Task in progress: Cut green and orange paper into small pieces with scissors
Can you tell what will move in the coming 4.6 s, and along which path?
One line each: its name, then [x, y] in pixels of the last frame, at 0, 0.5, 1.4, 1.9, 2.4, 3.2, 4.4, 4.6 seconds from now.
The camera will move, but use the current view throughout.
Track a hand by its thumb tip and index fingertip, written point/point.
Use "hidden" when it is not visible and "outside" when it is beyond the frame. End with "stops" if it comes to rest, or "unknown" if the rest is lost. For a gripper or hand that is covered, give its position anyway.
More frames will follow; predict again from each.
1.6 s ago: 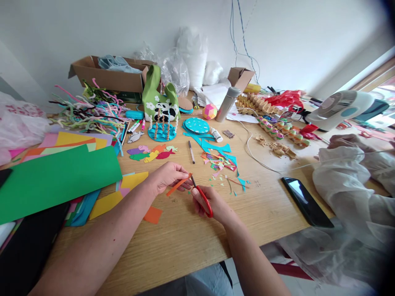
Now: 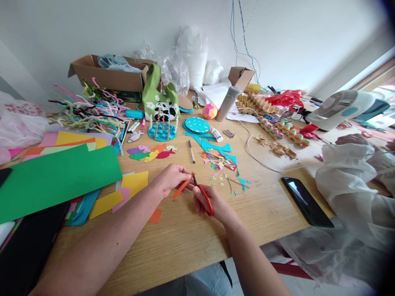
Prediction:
red-handled scissors: [202, 192] [202, 192] [203, 191] [202, 192] [201, 193] [201, 195] [200, 190] [198, 185]
narrow orange paper strip: [181, 187] [181, 187] [183, 187] [187, 175] [186, 176] [186, 177] [182, 173] [179, 165]
left hand: [196, 176]/[192, 178] [194, 177]/[192, 178] [197, 181]/[192, 180] [191, 175]/[187, 176] [189, 175]/[187, 176] [190, 177]/[187, 179] [191, 169]/[187, 168] [186, 163]/[182, 163]
right hand: [190, 188]/[196, 203] [192, 186]/[195, 203] [193, 184]/[196, 201] [192, 187]/[196, 204] [191, 188]/[195, 206] [189, 191]/[197, 208] [193, 182]/[193, 200] [190, 177]/[191, 195]

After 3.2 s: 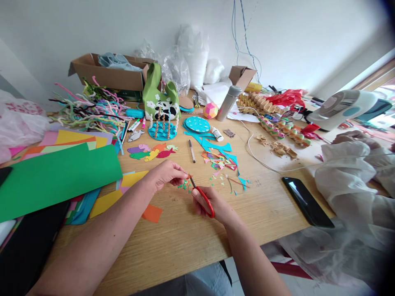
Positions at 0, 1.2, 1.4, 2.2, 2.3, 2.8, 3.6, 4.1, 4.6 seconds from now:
red-handled scissors: [201, 194] [200, 190] [199, 184] [188, 194] [188, 194] [188, 195] [188, 195] [189, 194] [192, 190]
narrow orange paper strip: [186, 177] [182, 173] [180, 164] [170, 184] [171, 184] [175, 181] stops
left hand: [190, 177]/[188, 178] [191, 168]/[188, 168] [186, 163]/[183, 162] [176, 175]/[173, 177] [177, 176]/[175, 178] [179, 179]/[176, 181] stops
right hand: [189, 191]/[197, 207] [193, 182]/[193, 199] [190, 176]/[191, 195] [178, 188]/[181, 204] [178, 189]/[181, 205] [177, 190]/[180, 204] [176, 189]/[181, 203] [176, 190]/[183, 203] [183, 186]/[187, 204]

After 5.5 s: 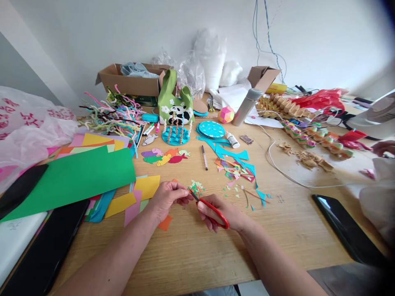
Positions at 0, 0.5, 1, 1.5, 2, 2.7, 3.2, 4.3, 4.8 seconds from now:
narrow orange paper strip: [186, 190] [186, 190] [187, 191] [187, 187] [182, 184] [180, 185] [184, 187] [186, 197] [184, 198]
left hand: [191, 192]/[189, 194] [191, 192]/[189, 194] [191, 192]/[189, 194] [189, 189]/[188, 185] [188, 183]/[188, 185] [189, 185]/[187, 185] [190, 186]/[190, 184] [192, 188]/[191, 190] [191, 189]/[190, 190]
right hand: [197, 204]/[204, 219] [195, 206]/[207, 218] [194, 212]/[208, 217] [196, 204]/[210, 213] [197, 199]/[208, 212] [196, 195]/[206, 212] [190, 202]/[196, 211] stops

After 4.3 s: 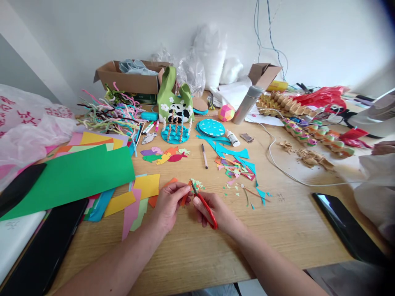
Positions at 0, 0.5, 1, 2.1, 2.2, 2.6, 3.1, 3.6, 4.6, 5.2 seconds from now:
narrow orange paper strip: [186, 196] [184, 197] [184, 196] [187, 186] [187, 187] [186, 188] [186, 188] [186, 188] [186, 182] [186, 193]
right hand: [191, 199]/[194, 210] [190, 200]/[196, 212] [190, 199]/[195, 211] [192, 201]/[200, 216] [191, 202]/[200, 216] [191, 204]/[201, 216] [190, 204]/[203, 215] [190, 205]/[205, 214] [193, 199]/[201, 213] [191, 201]/[198, 211]

